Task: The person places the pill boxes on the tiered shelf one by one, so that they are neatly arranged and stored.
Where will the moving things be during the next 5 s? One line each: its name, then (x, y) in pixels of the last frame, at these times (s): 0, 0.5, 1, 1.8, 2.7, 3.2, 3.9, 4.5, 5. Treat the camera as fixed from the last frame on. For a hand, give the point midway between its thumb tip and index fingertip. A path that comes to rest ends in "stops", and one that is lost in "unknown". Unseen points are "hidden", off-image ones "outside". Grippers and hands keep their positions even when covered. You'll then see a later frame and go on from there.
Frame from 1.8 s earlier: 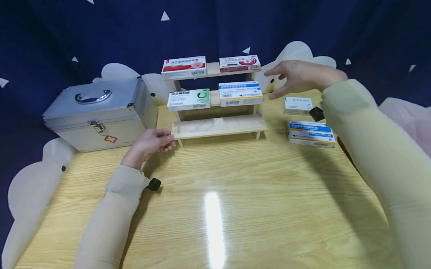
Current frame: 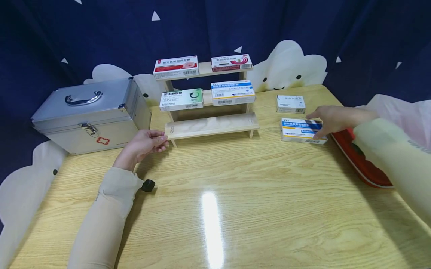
blue and white pill box with yellow stripe: (304, 131) (303, 130) (300, 130) (290, 115) (227, 130) (200, 132) (190, 129) stops
right hand: (310, 129) (311, 131) (313, 131) (304, 115) (245, 129) (217, 131) (205, 126) stops

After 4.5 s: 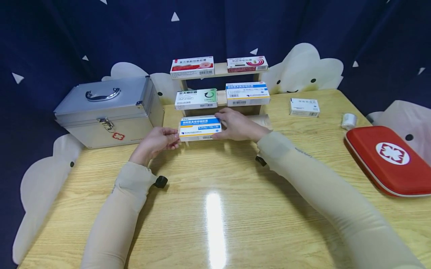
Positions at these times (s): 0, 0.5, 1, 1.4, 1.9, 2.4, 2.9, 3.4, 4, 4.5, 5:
small white pill box: (304, 107) (304, 107) (304, 107) (304, 107) (304, 107) (303, 105) (303, 111) (309, 115) (286, 131) (266, 126) (256, 122)
right hand: (215, 125) (218, 126) (277, 112) (314, 98) (315, 103) (311, 107) (310, 112) (313, 113) (293, 127) (274, 124) (266, 120)

